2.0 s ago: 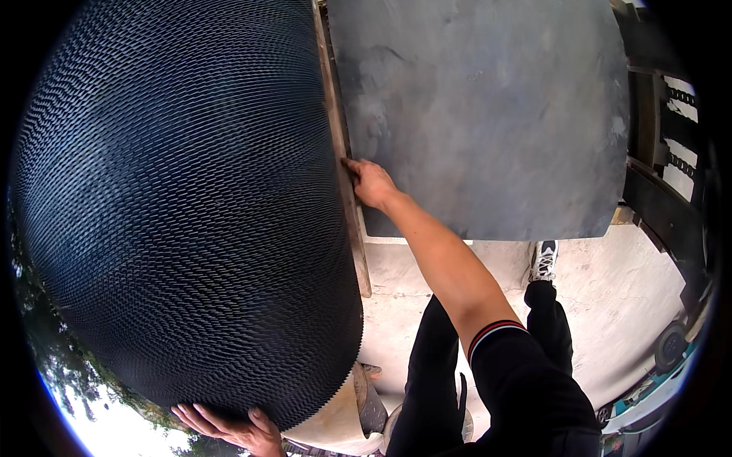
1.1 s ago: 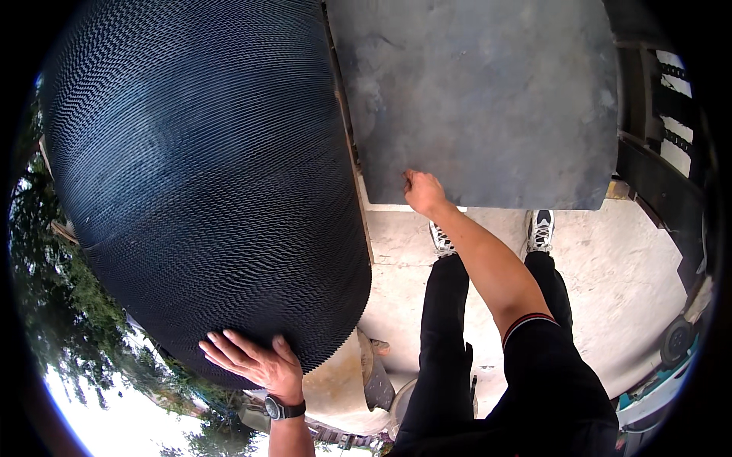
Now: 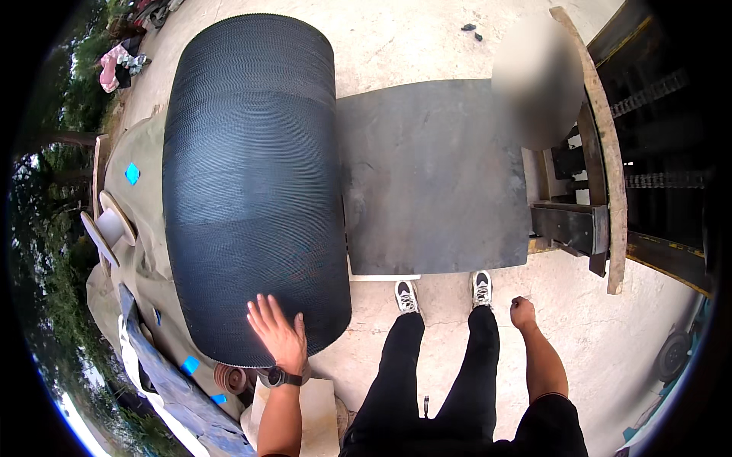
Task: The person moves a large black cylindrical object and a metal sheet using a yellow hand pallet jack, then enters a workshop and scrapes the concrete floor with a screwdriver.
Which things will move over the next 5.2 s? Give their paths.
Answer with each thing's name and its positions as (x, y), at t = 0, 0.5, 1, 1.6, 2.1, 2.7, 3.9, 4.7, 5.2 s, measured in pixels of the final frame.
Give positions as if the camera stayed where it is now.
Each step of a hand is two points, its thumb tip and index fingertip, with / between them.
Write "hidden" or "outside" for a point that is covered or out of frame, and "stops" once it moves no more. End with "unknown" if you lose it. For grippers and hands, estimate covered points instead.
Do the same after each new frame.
yellow hand pallet stacker: (635, 166) (635, 166) (635, 166) (635, 166) (624, 134) (624, 153) (627, 187) (626, 171) (662, 201)
gray metal sheet: (435, 177) (435, 177) (435, 177) (435, 177) (435, 177) (435, 177) (433, 151) (431, 138) (482, 225)
left hand: (298, 316)/(270, 298) (366, 287)/(351, 258) (497, 297)/(493, 282) unknown
right hand: (514, 305)/(513, 303) (511, 338)/(511, 333) (580, 318)/(581, 309) (634, 261)/(633, 263) (631, 318)/(628, 318) unknown

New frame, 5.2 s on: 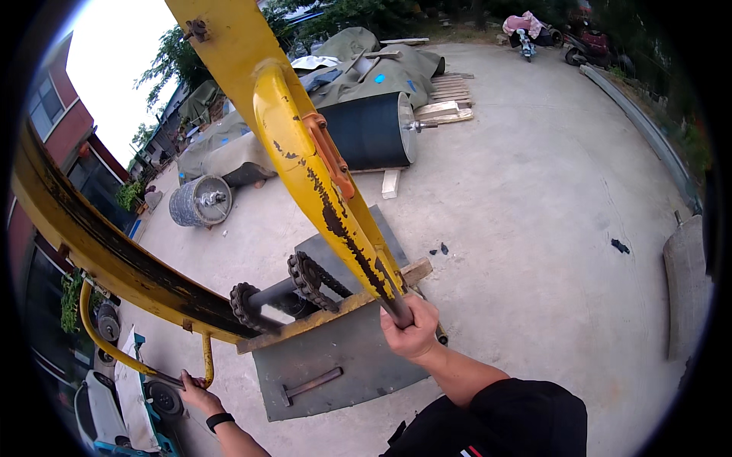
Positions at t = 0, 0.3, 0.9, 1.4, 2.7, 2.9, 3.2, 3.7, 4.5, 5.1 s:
yellow hand pallet stacker: (315, 318) (357, 340) (260, 432) (283, 390) (267, 416) (268, 417) (277, 423) outside outside hidden
gray metal sheet: (337, 254) (347, 271) (250, 352) (267, 327) (242, 354) (243, 356) (251, 356) (266, 374) (270, 403) (325, 423)
left hand: (182, 371)/(188, 378) (220, 438)/(231, 434) unknown
right hand: (383, 313)/(396, 311) (491, 296)/(498, 299) (547, 385)/(539, 397) (509, 347)/(509, 356) (504, 389)/(496, 410) (498, 380)/(493, 403) (533, 379)/(523, 405) (573, 411)/(557, 428) (586, 439)/(574, 453) unknown

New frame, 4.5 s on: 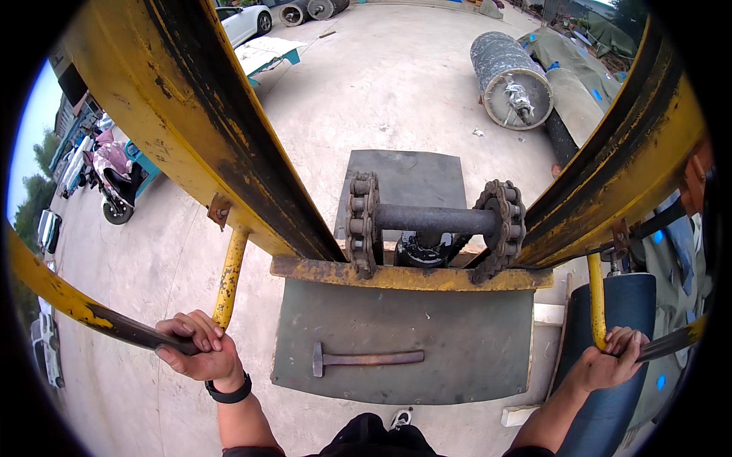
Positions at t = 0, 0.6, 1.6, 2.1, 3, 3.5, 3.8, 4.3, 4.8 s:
yellow hand pallet stacker: (414, 272) (518, 386) outside (204, 372) (316, 35) (328, 2) outside outside outside
gray metal sheet: (406, 185) (551, 291) outside (150, 295) (304, 14) outside outside outside outside
left hand: (154, 353)/(184, 334) outside/(191, 453) (117, 444)/(131, 431) (118, 292)/(138, 295) (252, 32)/(258, 45) (270, 3)/(280, 12) outside outside outside

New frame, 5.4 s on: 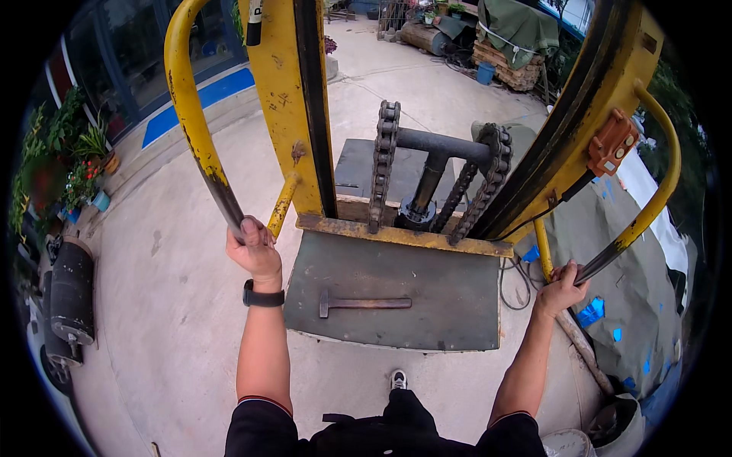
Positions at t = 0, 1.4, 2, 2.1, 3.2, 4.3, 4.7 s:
yellow hand pallet stacker: (406, 231) (385, 134) (382, 116) (382, 113) (382, 88) (360, 73) (355, 66)
gray metal sheet: (398, 171) (396, 103) (382, 91) (382, 89) (359, 69) (348, 56) (344, 51)
left hand: (246, 223)/(257, 229) (247, 121)/(257, 135) (269, 107)/(276, 119) (271, 105)/(278, 117) (309, 98)/(312, 110) (293, 80)/(296, 91) (288, 71)/(292, 81)
right hand: (573, 262)/(571, 270) (497, 164)/(497, 173) (492, 143)/(491, 151) (493, 136)/(492, 145) (481, 92)/(483, 96) (447, 70)/(449, 73) (436, 61)/(438, 63)

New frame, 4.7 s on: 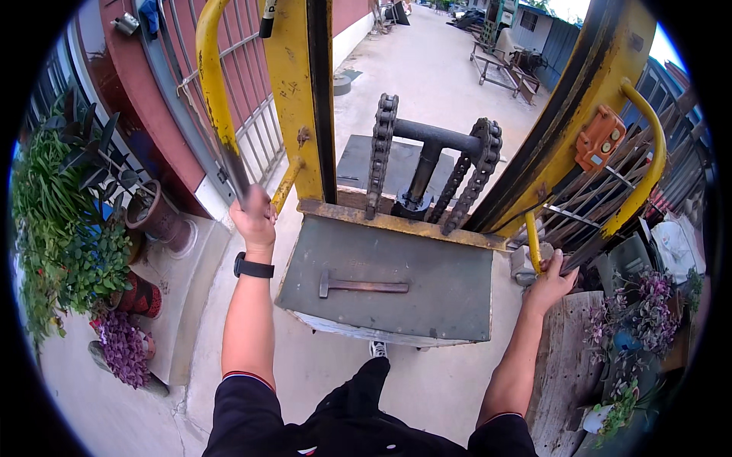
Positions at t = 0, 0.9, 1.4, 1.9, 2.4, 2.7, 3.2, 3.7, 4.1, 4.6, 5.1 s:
yellow hand pallet stacker: (403, 221) (408, 171) (444, 146) (444, 124) (431, 204) hidden hidden hidden hidden hidden hidden
gray metal sheet: (395, 167) (403, 128) (442, 110) (443, 94) (429, 146) hidden hidden hidden hidden hidden hidden
left hand: (254, 188)/(267, 203) (278, 143)/(285, 157) (312, 123)/(317, 136) (340, 98)/(342, 112) (268, 159)/(273, 173) unknown
right hand: (560, 251)/(559, 256) (538, 197)/(535, 205) (561, 157)/(559, 169) (553, 137)/(551, 147) (594, 217)/(587, 231) unknown

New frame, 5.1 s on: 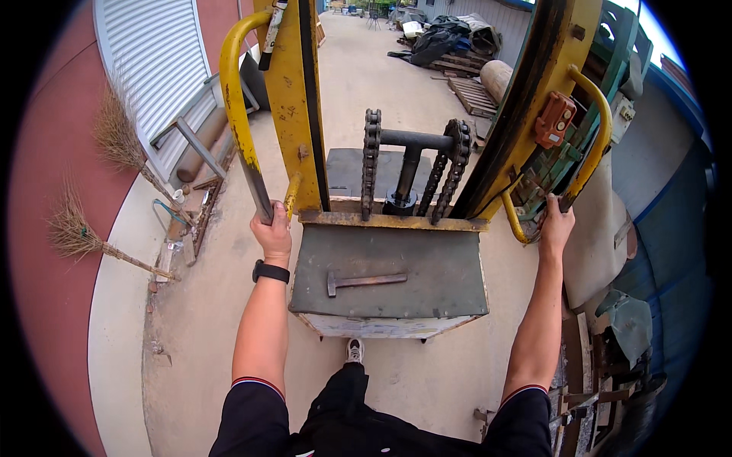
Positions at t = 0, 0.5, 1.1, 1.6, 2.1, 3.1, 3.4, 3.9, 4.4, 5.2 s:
yellow hand pallet stacker: (395, 217) (395, 174) (383, 134) (377, 115) (369, 96) (359, 66) (359, 61) (348, 60) (351, 51) (332, 41)
gray metal sheet: (383, 174) (384, 136) (373, 106) (367, 89) (359, 74) (351, 50) (351, 46) (346, 46) (348, 39) (334, 29)
left hand: (278, 199)/(281, 206) (299, 166)/(301, 173) (292, 134)/(294, 138) (295, 117)/(296, 116) (283, 91)/(278, 96) (277, 69)/(274, 72) (277, 65)/(276, 69) (261, 66)/(261, 74) (267, 58)/(270, 63) (256, 57)/(262, 58)
right hand: (553, 189)/(552, 198) (540, 156)/(539, 165) (509, 118)/(511, 125) (495, 99)/(496, 104) (474, 85)/(475, 91) (447, 58)/(447, 65) (444, 56)/(446, 62) (417, 54)/(421, 59) (418, 46)/(421, 50) (398, 30)/(404, 35)

